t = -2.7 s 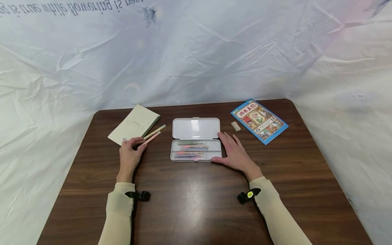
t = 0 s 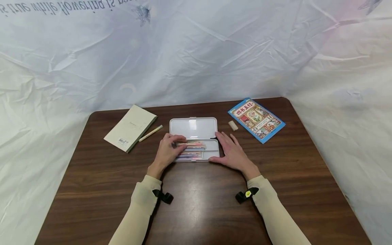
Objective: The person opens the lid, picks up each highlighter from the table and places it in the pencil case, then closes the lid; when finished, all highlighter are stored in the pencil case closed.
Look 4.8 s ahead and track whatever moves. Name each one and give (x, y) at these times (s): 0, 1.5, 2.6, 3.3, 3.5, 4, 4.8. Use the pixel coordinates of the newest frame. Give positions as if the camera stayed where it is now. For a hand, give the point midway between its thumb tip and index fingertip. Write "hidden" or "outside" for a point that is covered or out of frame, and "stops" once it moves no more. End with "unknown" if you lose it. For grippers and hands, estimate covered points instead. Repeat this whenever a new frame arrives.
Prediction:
yellow highlighter: (151, 133) (151, 134) (157, 131) (187, 140) (191, 143) (192, 146) (191, 150)
left hand: (187, 143) (145, 137) (151, 133) (181, 142) (184, 145) (185, 147) (168, 124)

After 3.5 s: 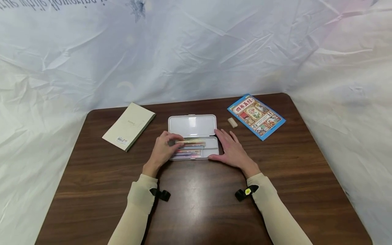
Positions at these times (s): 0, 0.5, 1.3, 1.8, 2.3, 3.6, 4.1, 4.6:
white hinged pencil case: (193, 137) (193, 137) (193, 137) (192, 138) (192, 138) (192, 142) (192, 149) (194, 152)
left hand: (183, 143) (184, 145) (166, 122) (166, 115) (165, 115) (163, 121) (163, 139) (170, 153)

